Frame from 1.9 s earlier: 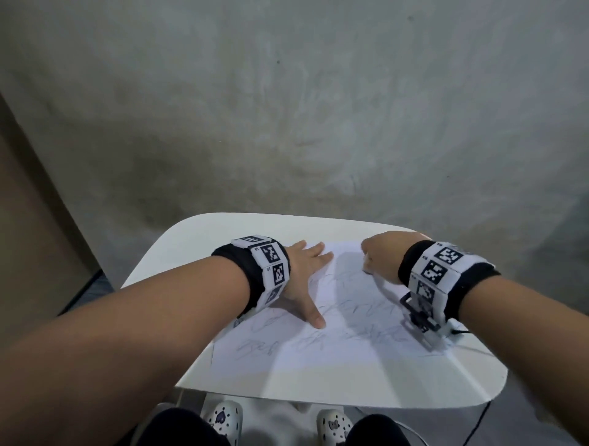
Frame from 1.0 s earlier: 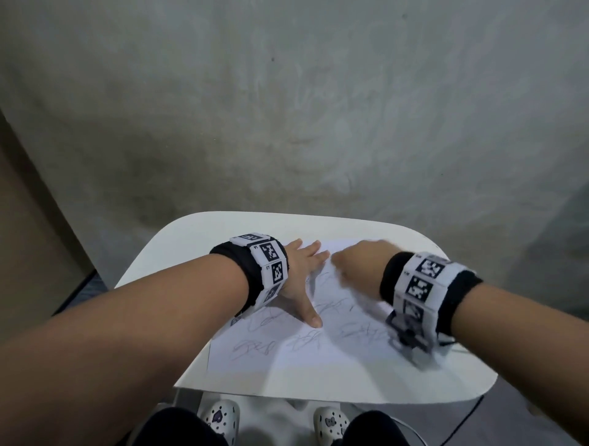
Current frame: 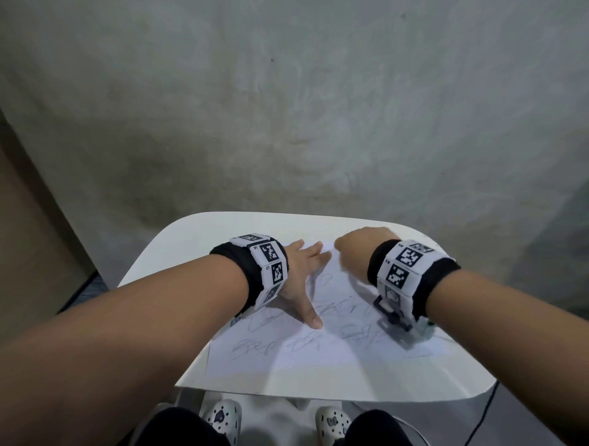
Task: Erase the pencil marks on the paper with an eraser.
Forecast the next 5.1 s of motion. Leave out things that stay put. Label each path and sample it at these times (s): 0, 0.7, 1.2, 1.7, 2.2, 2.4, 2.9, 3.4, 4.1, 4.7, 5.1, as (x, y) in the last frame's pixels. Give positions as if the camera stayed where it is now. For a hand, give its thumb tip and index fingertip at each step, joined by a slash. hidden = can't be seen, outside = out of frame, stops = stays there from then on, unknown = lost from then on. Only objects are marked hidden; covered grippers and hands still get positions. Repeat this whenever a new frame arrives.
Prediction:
small white eraser: (343, 268) (332, 272) (352, 264) (347, 266) (337, 266) (321, 276) (308, 285) (307, 286) (331, 260) (319, 274) (324, 271)
white paper sheet with pencil scribbles: (321, 303) (321, 302) (328, 297) (334, 296) (335, 296) (334, 296) (334, 296) (334, 296) (339, 295) (351, 295) (352, 295)
left hand: (318, 327)/(331, 249) (317, 328)/(331, 248) (299, 326)/(308, 248) (302, 326)/(311, 248) (302, 326)/(312, 249) (302, 326)/(313, 249) (302, 328)/(315, 250) (302, 329)/(315, 251) (276, 325)/(285, 246) (293, 326)/(298, 248) (294, 325)/(298, 248)
right hand: (345, 264)/(345, 260) (334, 268)/(335, 266) (347, 258)/(351, 255) (344, 261)/(352, 265) (338, 262)/(339, 261) (325, 268)/(326, 267) (315, 275)/(311, 265) (319, 282)/(315, 270) (338, 251)/(344, 250) (326, 271)/(322, 267) (326, 269)/(325, 265)

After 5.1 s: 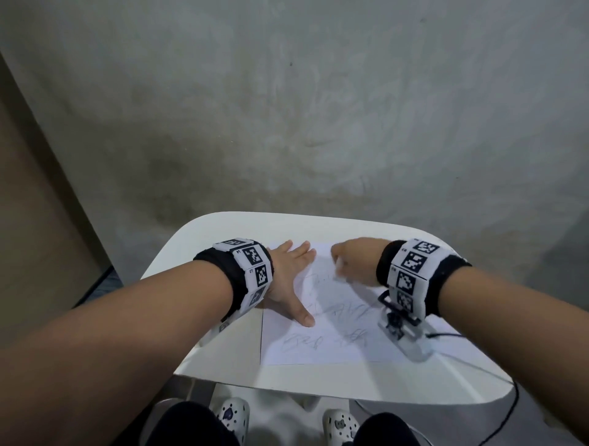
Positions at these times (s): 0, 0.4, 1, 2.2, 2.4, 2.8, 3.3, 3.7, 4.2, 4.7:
small white eraser: (339, 272) (337, 284) (344, 274) (310, 294) (316, 283) (316, 275) (307, 279) (315, 267) (307, 275) (308, 273)
left hand: (309, 324)/(313, 249) (309, 324)/(313, 248) (309, 326)/(313, 249) (292, 325)/(302, 248) (291, 326)/(300, 249) (292, 326)/(301, 249) (292, 326)/(303, 248) (291, 325)/(298, 248) (282, 328)/(292, 250) (282, 328)/(292, 250)
right hand: (341, 270)/(340, 267) (346, 274)/(345, 273) (345, 270)/(349, 271) (317, 290)/(316, 281) (320, 276)/(319, 272) (317, 273)/(317, 269) (310, 277)/(309, 272) (319, 258)/(327, 262) (308, 269)/(307, 268) (305, 270)/(307, 264)

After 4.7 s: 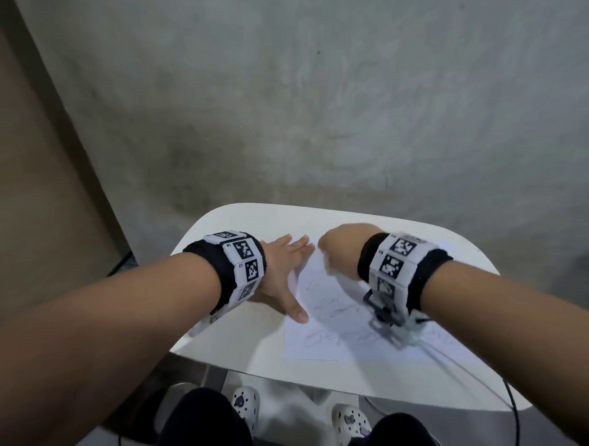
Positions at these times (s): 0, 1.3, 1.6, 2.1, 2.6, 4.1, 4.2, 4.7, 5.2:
small white eraser: (329, 268) (310, 264) (299, 277) (323, 276) (329, 261) (320, 276) (299, 304) (316, 287) (326, 281)
white paper sheet with pencil scribbles: (386, 293) (385, 293) (386, 293) (386, 294) (367, 290) stops
left hand: (301, 322)/(312, 244) (306, 321)/(302, 260) (305, 319)/(303, 260) (303, 322)/(313, 242) (295, 320)/(308, 245) stops
right hand: (325, 264)/(327, 259) (314, 261)/(309, 258) (306, 274)/(301, 269) (331, 266)/(333, 261) (329, 265)/(325, 258) (322, 271)/(328, 274) (304, 292)/(307, 288) (320, 278)/(327, 282) (327, 278)/(333, 276)

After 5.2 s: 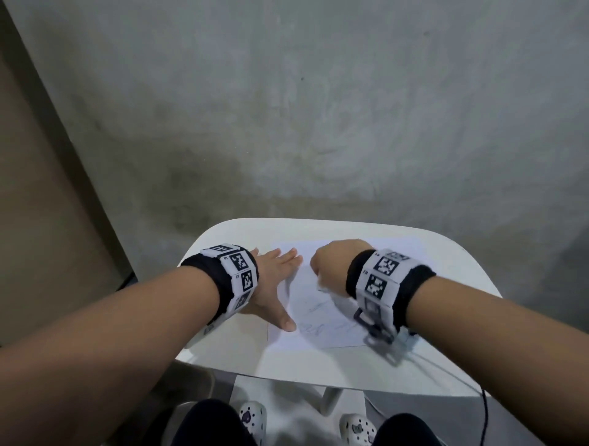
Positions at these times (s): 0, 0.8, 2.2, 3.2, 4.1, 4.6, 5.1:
small white eraser: (321, 286) (319, 293) (288, 305) (309, 312) (336, 284) (340, 285) (344, 287)
right hand: (322, 283)/(327, 280) (319, 287)/(324, 288) (293, 300)/(290, 284) (314, 301)/(322, 301) (335, 282)/(341, 285) (341, 282)/(347, 287) (345, 285)/(349, 288)

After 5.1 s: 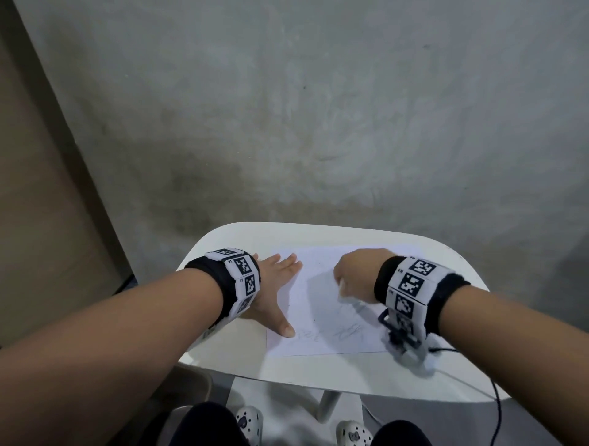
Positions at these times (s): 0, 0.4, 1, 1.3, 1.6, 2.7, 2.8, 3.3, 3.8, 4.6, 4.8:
small white eraser: (342, 292) (333, 313) (352, 289) (368, 267) (361, 279) (348, 296) (335, 315) (345, 312) (363, 294) (372, 293) (375, 293)
left hand: (290, 333)/(299, 260) (290, 333)/(299, 259) (291, 334)/(299, 260) (287, 333)/(299, 259) (332, 330)/(340, 256) (333, 334)/(344, 260) stops
right hand: (344, 290)/(347, 293) (341, 300)/(344, 304) (353, 288)/(355, 295) (371, 267)/(369, 276) (359, 275)/(355, 274) (347, 291)/(342, 287) (341, 307)/(332, 297) (349, 302)/(346, 301) (363, 290)/(363, 293) (371, 284)/(371, 286) (374, 283)/(374, 285)

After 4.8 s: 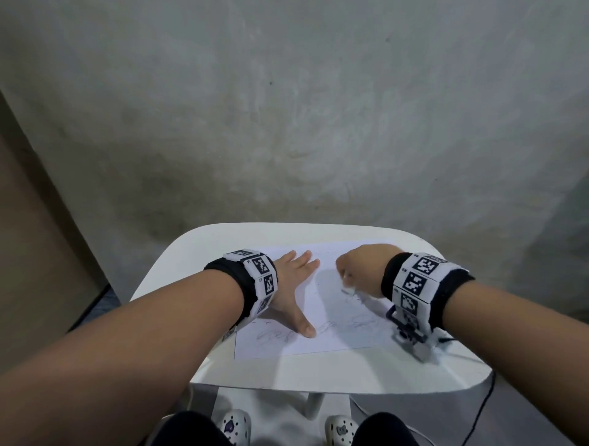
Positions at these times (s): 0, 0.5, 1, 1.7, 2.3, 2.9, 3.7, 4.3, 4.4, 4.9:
small white eraser: (348, 289) (345, 293) (336, 312) (351, 294) (378, 277) (358, 266) (337, 306) (368, 274) (371, 285) (352, 299)
white paper sheet with pencil scribbles: (322, 295) (321, 295) (321, 295) (322, 295) (318, 298) (310, 300) (311, 300) (310, 299) (310, 299) (316, 298)
left hand: (309, 335)/(317, 258) (308, 335)/(317, 259) (309, 335)/(317, 258) (311, 335)/(317, 259) (303, 337)/(311, 263) (329, 328)/(331, 256) (328, 330)/(331, 257) (329, 333)/(340, 261) (330, 332)/(342, 261) (336, 338)/(350, 262)
right hand: (347, 279)/(347, 281) (347, 283)/(348, 285) (340, 296)/(339, 299) (359, 283)/(358, 288) (387, 278)/(387, 272) (363, 264)/(360, 270) (342, 303)/(346, 311) (370, 275)/(371, 285) (366, 274)/(366, 277) (349, 296)/(346, 291)

